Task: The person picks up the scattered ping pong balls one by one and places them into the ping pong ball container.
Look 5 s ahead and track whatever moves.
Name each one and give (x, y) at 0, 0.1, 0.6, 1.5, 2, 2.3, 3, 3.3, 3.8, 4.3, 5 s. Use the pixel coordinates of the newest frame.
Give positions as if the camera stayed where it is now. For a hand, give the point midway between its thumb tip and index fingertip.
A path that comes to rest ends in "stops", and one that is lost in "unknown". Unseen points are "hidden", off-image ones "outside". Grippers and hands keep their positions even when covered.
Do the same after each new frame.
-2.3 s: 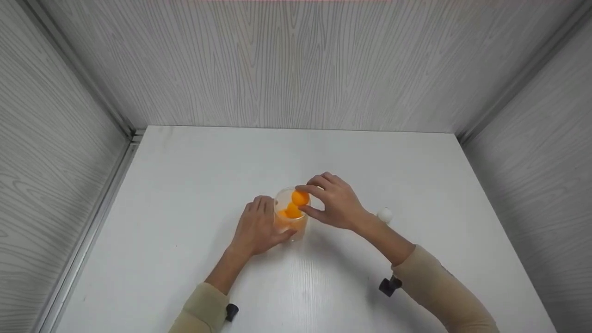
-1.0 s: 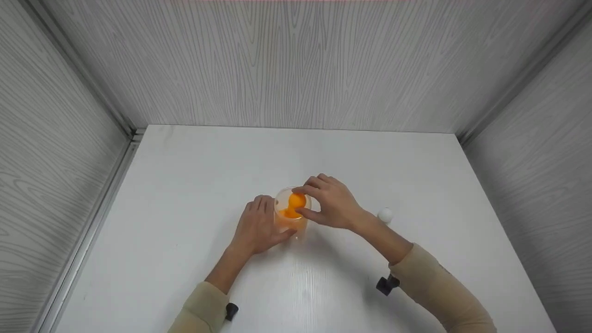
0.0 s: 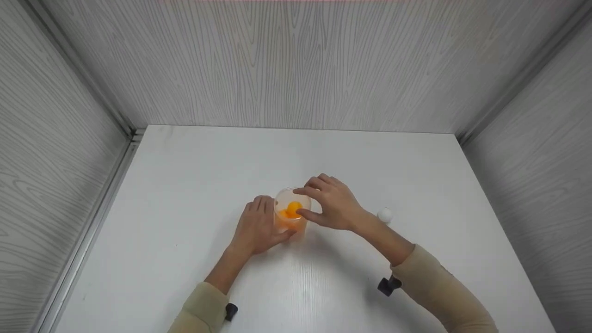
right hand: (293, 197) (293, 198) (299, 201) (320, 198) (336, 197) (343, 197) (365, 193) (371, 194) (376, 198) (380, 202) (381, 207)

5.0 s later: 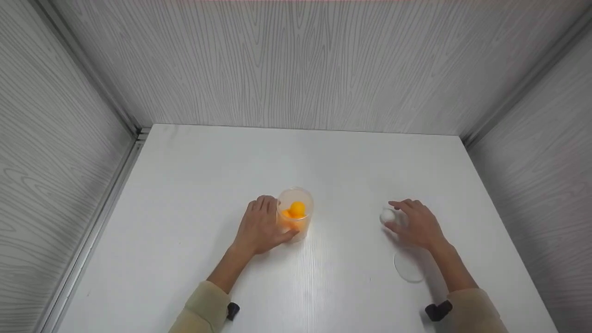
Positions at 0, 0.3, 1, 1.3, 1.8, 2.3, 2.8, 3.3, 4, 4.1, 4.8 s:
white ping pong ball: (388, 216) (388, 216) (388, 216) (388, 216) (388, 217) (388, 215) (387, 213) (385, 210) (377, 206) (375, 205) (362, 202)
right hand: (384, 209) (384, 210) (383, 212) (384, 211) (384, 212) (383, 209) (382, 208) (380, 205) (373, 201) (371, 199) (358, 198)

